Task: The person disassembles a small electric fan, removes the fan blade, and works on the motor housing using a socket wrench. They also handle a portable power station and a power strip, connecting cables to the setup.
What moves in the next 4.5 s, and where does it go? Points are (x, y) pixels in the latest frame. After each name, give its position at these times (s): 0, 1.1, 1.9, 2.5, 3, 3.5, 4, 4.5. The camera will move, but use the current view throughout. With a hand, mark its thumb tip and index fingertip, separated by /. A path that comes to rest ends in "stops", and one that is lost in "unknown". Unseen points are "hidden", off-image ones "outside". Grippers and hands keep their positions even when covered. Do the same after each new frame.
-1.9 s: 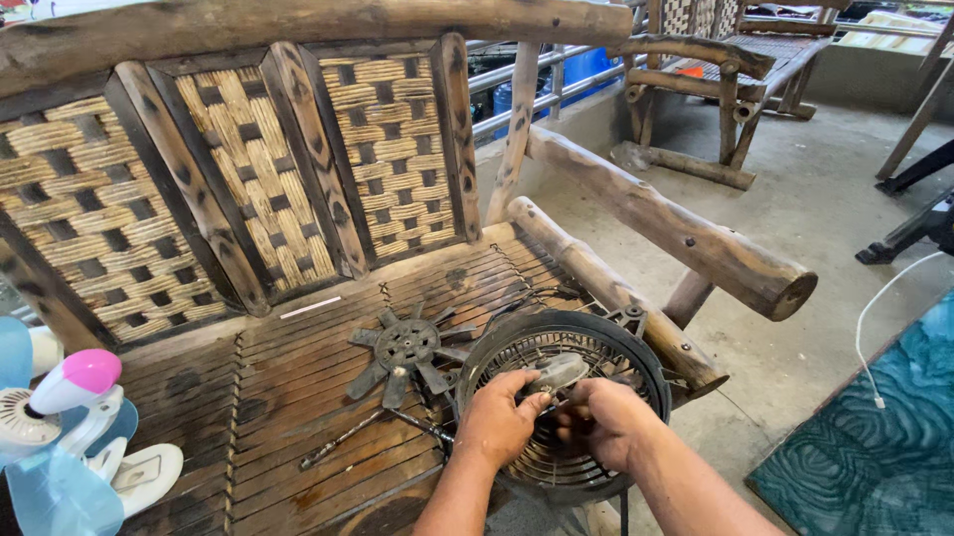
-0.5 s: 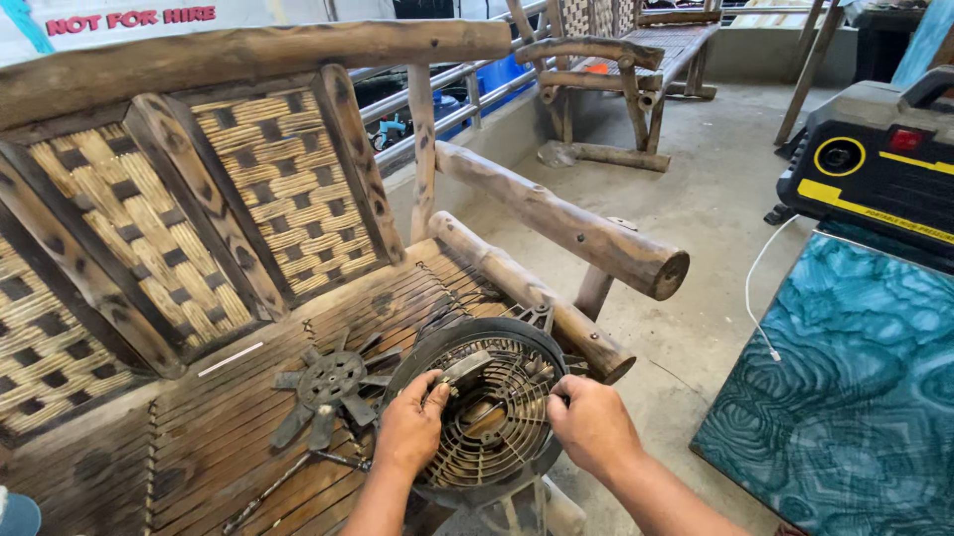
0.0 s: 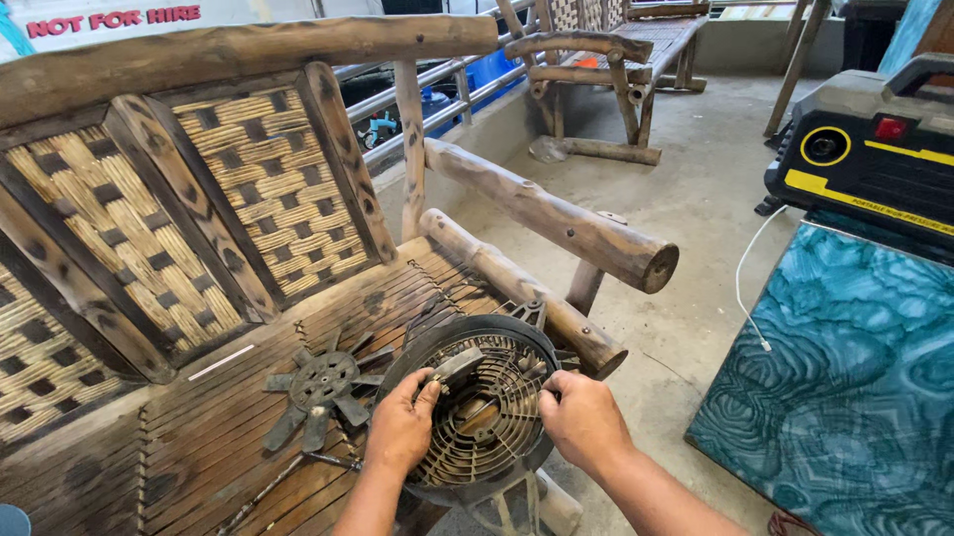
gray round metal fan motor: (455, 366) (457, 366) (477, 373) (472, 383) (473, 388) (470, 385) (458, 362) (460, 361)
black round fan shroud with grille: (470, 406) (471, 406) (484, 398) (467, 392) stops
left hand: (436, 383)/(428, 371) (439, 382)/(429, 368) (468, 399)/(455, 380) (483, 427)/(467, 391) (478, 426)/(460, 388) (477, 422)/(460, 385) (450, 384)/(444, 371) (451, 382)/(447, 371)
right hand: (544, 393)/(546, 392) (545, 393)/(548, 391) (493, 394)/(489, 399) (528, 375)/(524, 363) (543, 387)/(536, 376) (545, 392)/(540, 392) (504, 380)/(505, 374) (467, 386)/(466, 394)

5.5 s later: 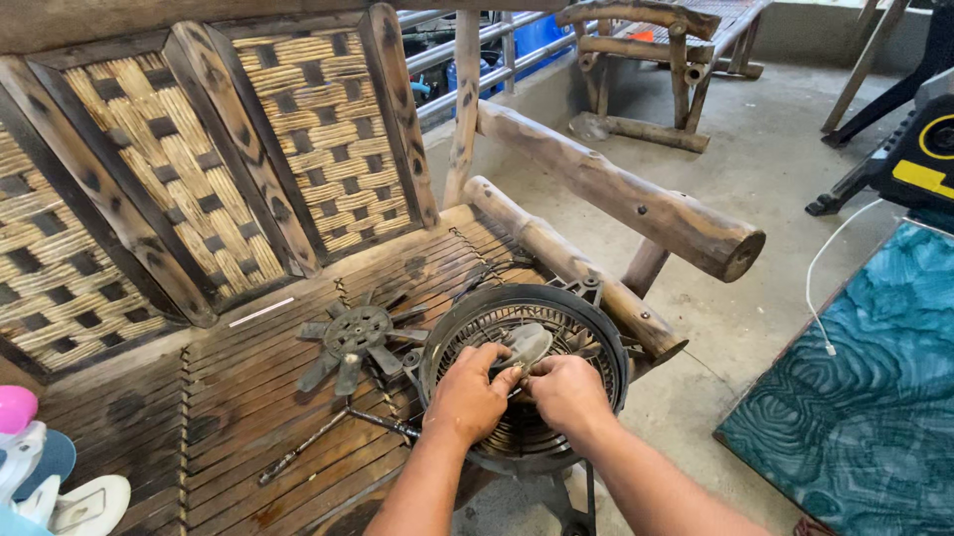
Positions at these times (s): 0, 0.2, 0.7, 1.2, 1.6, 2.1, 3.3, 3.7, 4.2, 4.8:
right hand: (522, 378)/(525, 376) (525, 379)/(535, 376) (520, 377)/(516, 383) (525, 368)/(527, 363) (518, 373)/(512, 374) (525, 374)/(524, 373) (531, 372)/(535, 372) (548, 353)/(539, 361) (538, 361)/(528, 366) (533, 365)/(530, 365)

